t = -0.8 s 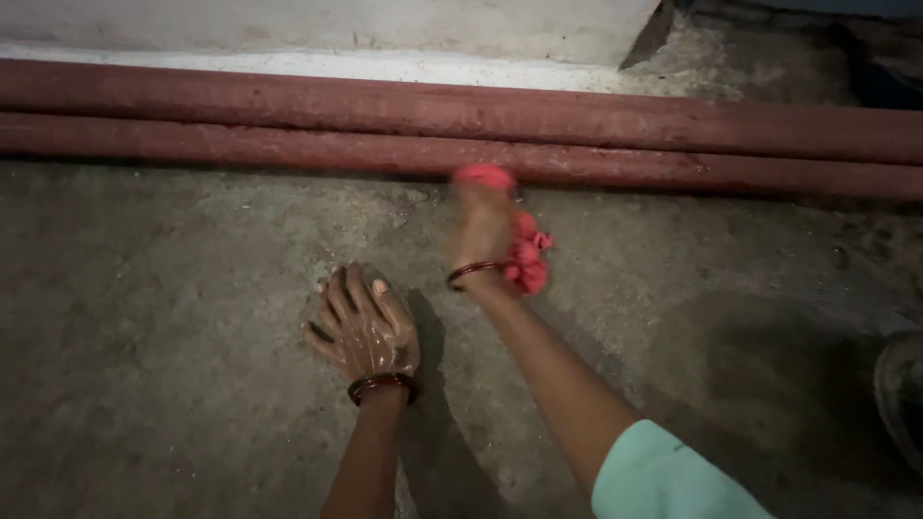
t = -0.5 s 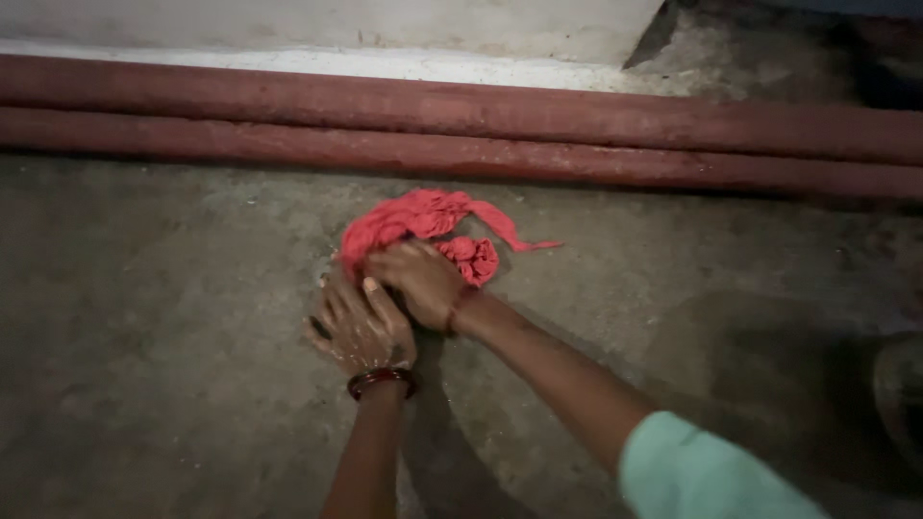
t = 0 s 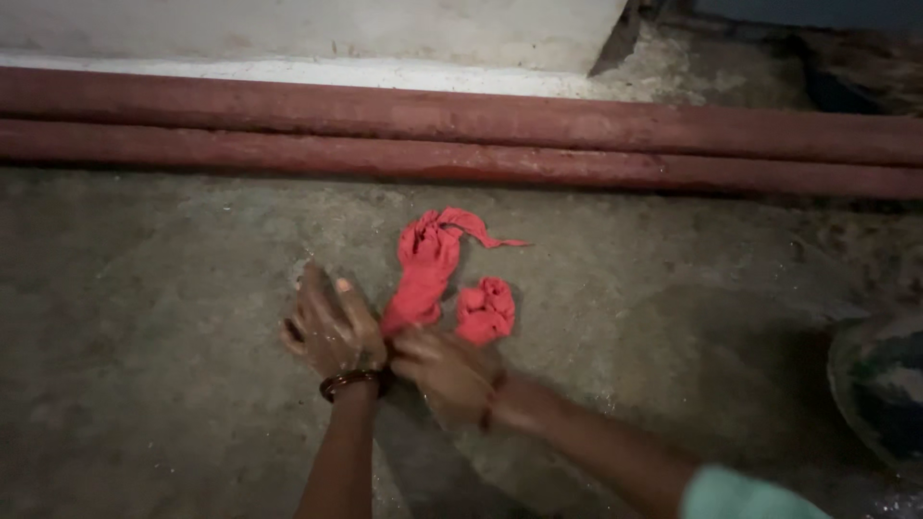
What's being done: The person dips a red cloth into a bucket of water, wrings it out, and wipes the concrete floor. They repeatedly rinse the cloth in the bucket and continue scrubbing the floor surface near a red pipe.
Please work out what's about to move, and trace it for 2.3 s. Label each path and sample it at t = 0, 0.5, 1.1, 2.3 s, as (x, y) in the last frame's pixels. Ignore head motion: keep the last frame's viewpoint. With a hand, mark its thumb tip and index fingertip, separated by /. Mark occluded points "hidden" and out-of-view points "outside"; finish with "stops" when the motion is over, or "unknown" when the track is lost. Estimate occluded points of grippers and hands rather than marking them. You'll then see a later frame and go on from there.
red cloth: (437, 277) (485, 218) (599, 267) (495, 256)
left hand: (351, 282)/(314, 265) (369, 293)/(328, 273) (386, 294)/(338, 272) (478, 301)/(443, 268)
right hand: (418, 384)/(387, 364) (501, 246)/(480, 225) (568, 339)/(579, 320) (500, 313)/(491, 277)

